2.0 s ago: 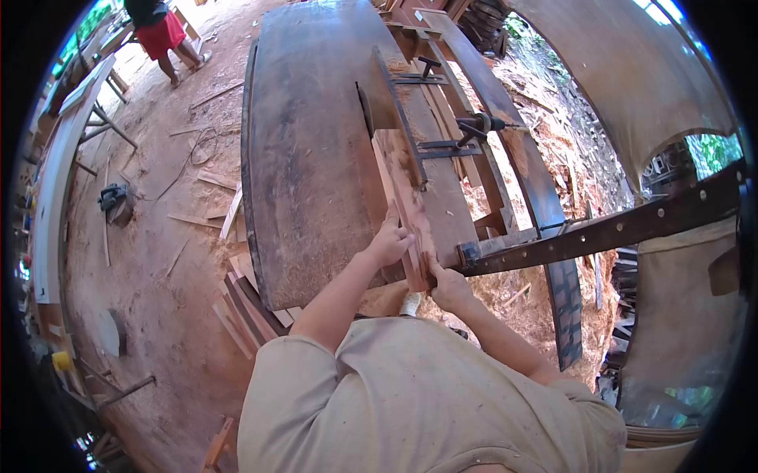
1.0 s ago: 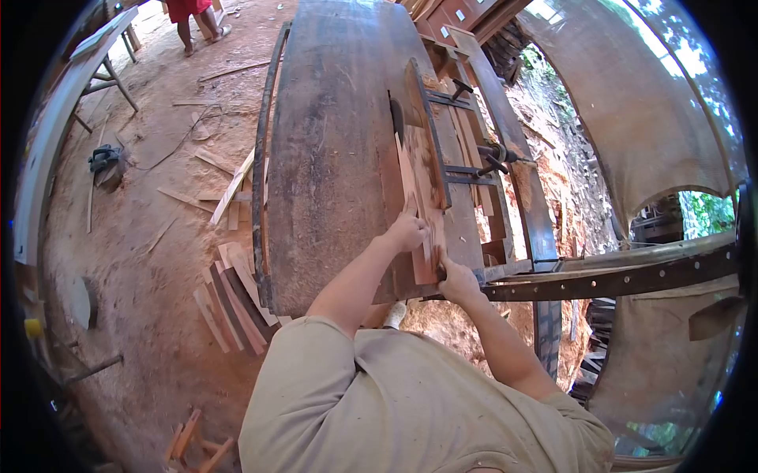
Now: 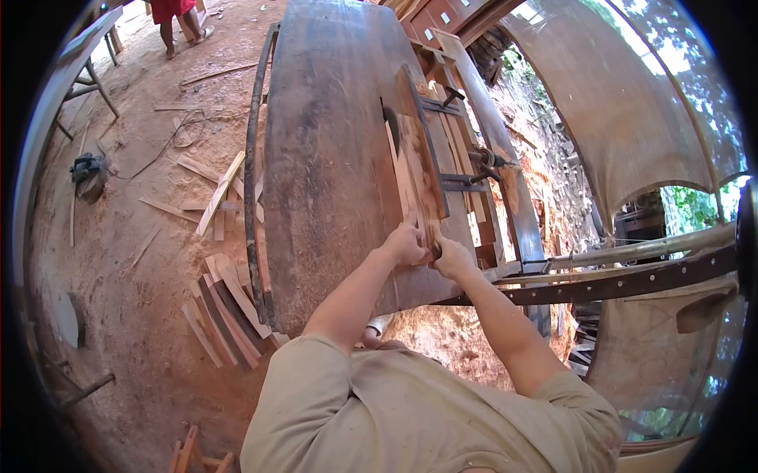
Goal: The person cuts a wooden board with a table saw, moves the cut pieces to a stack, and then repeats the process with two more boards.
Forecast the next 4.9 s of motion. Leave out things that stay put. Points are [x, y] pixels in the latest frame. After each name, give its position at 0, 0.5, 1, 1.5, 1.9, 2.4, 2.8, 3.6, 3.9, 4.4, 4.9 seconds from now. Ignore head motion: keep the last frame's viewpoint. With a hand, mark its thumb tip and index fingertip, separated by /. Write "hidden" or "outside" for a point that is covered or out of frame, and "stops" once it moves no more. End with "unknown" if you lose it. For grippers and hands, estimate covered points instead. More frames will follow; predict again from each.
short pale wooden board: [416, 183] [413, 170] [413, 160] [410, 154] [407, 144] [405, 132] [404, 125] [400, 110] [396, 98] [384, 65] [352, 48]
left hand: [426, 248]/[420, 245] [426, 248]/[416, 234] [426, 240]/[416, 226] [282, 186]/[280, 187] [261, 187]/[265, 198] [264, 188]/[263, 203] [263, 187]/[262, 201] [263, 187]/[263, 206] [264, 188]/[264, 208] stops
right hand: [432, 263]/[437, 223] [432, 250]/[434, 215] [431, 234]/[429, 203] [433, 216]/[426, 190] [426, 206]/[425, 174] [425, 186]/[421, 162] [422, 176]/[417, 151] [416, 160]/[413, 132] [416, 141]/[408, 118] [404, 90]/[393, 75] [334, 64]/[339, 61]

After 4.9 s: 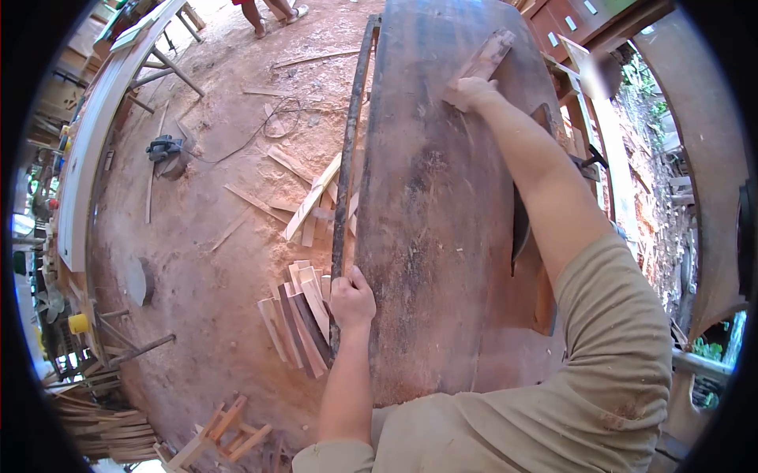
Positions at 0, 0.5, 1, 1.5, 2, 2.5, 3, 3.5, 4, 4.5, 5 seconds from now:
short pale wooden board: [480, 69] [425, 165] [385, 282] [325, 370] [334, 327] stops
left hand: [354, 267]/[353, 283] [346, 260]/[352, 272] [329, 359]/[341, 365] [317, 384]/[318, 377] [318, 369]/[315, 362] [408, 421]/[401, 414] [494, 438]/[492, 432] [466, 452]/[462, 443] outside/[437, 468] outside outside
right hand: [456, 94]/[462, 87] [370, 282]/[396, 246] [385, 396]/[404, 355] outside/[349, 463] outside outside outside outside outside outside outside

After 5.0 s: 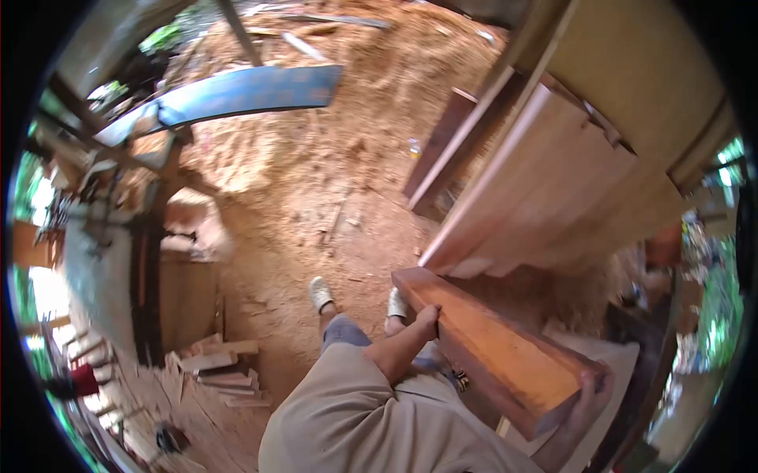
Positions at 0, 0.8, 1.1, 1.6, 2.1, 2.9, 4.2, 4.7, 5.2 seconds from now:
long thick reddish-brown plank: [495, 349] [270, 300] [227, 290] [198, 288] [201, 289] [187, 282] [167, 267] [164, 263] [156, 258]
left hand: [441, 301]/[447, 306] [197, 318]/[207, 294] [171, 313]/[181, 293] [158, 312]/[171, 298] [160, 306]/[177, 303] [128, 290]/[133, 296] [118, 283]/[123, 290] [116, 281]/[120, 285] [111, 278]/[118, 285]
right hand: [585, 370]/[597, 358] [481, 321]/[465, 289] [395, 283]/[371, 268] [317, 322]/[306, 320] [299, 333]/[304, 325] [308, 323]/[309, 319] [252, 311]/[260, 305] [248, 305]/[256, 298] [227, 300]/[238, 294]

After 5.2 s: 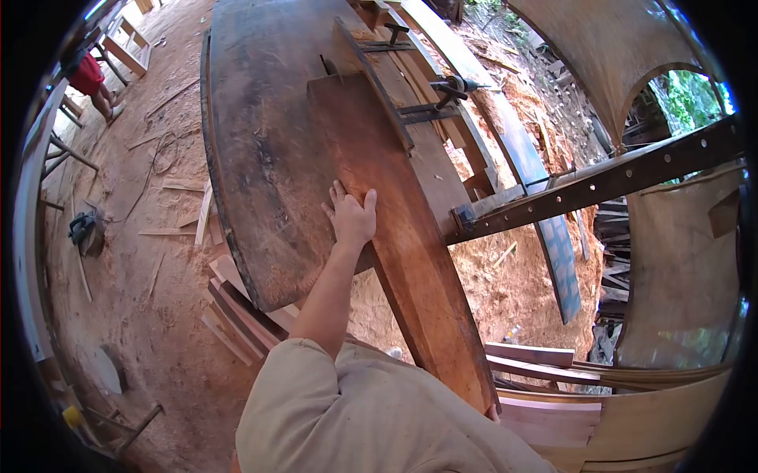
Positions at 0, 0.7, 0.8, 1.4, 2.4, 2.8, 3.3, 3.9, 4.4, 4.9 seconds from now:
long thick reddish-brown plank: [403, 232] [398, 218] [398, 216] [393, 205] [383, 185] [380, 184] [383, 195] [393, 208] [378, 179] [374, 163]
left hand: [372, 189]/[346, 188] [364, 170]/[342, 174] [362, 165]/[341, 170] [355, 148]/[335, 155] [344, 122]/[325, 130] [339, 109]/[317, 118] [346, 139]/[319, 139] [375, 207]/[349, 207] [370, 191]/[351, 197] [364, 175]/[341, 179]
right hand: [495, 399]/[486, 391] [493, 387]/[483, 380] [491, 386]/[482, 379] [490, 378]/[480, 371] [482, 354]/[470, 349] [477, 343]/[460, 338] [474, 335]/[455, 330] [472, 333]/[450, 328] [470, 318]/[448, 313] [463, 303]/[442, 300]

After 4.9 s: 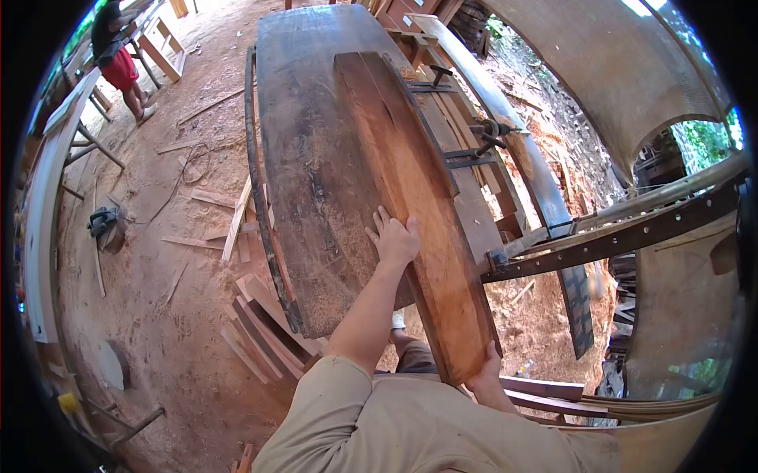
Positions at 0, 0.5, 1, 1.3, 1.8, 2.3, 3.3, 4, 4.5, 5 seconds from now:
long thick reddish-brown plank: [422, 206] [416, 194] [415, 184] [411, 177] [405, 163] [401, 151] [407, 154] [397, 144] [392, 130] [386, 119]
right hand: [492, 338]/[473, 335] [489, 324]/[468, 321] [484, 308]/[463, 304] [481, 296]/[460, 293] [474, 279]/[453, 277] [466, 260]/[447, 259] [476, 280]/[472, 254] [472, 261]/[468, 235] [467, 247]/[461, 221] [457, 233]/[454, 203]

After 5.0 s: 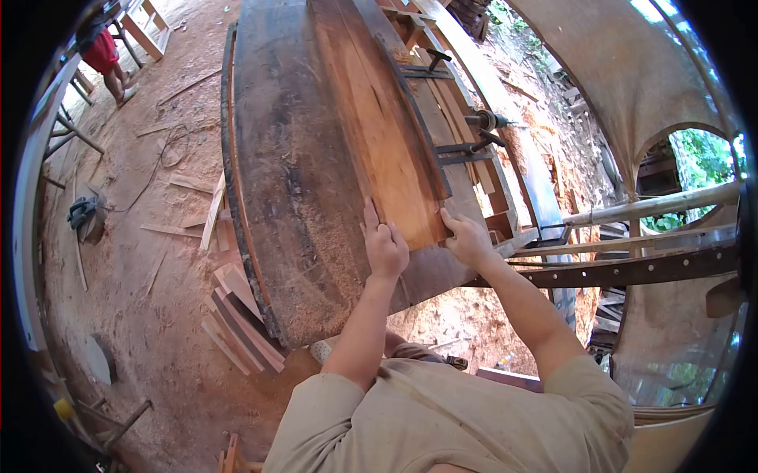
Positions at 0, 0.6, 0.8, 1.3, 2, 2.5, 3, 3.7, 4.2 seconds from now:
long thick reddish-brown plank: [374, 109] [375, 99] [373, 95] [370, 86] [370, 81] [365, 80] [363, 76] [363, 65] [361, 57]
left hand: [392, 220]/[391, 228] [384, 195]/[381, 202] [381, 187]/[378, 195] [375, 169]/[373, 179] [372, 161]/[367, 165] [369, 151]/[364, 156] [364, 136]/[358, 142] [358, 119]/[350, 124] [352, 108]/[346, 114]
right hand: [446, 239]/[444, 207] [440, 218]/[440, 186] [437, 211]/[437, 179] [434, 192]/[431, 163] [433, 187]/[424, 153] [428, 174]/[421, 145] [423, 159]/[415, 131] [415, 144]/[406, 115] [409, 134]/[401, 105]

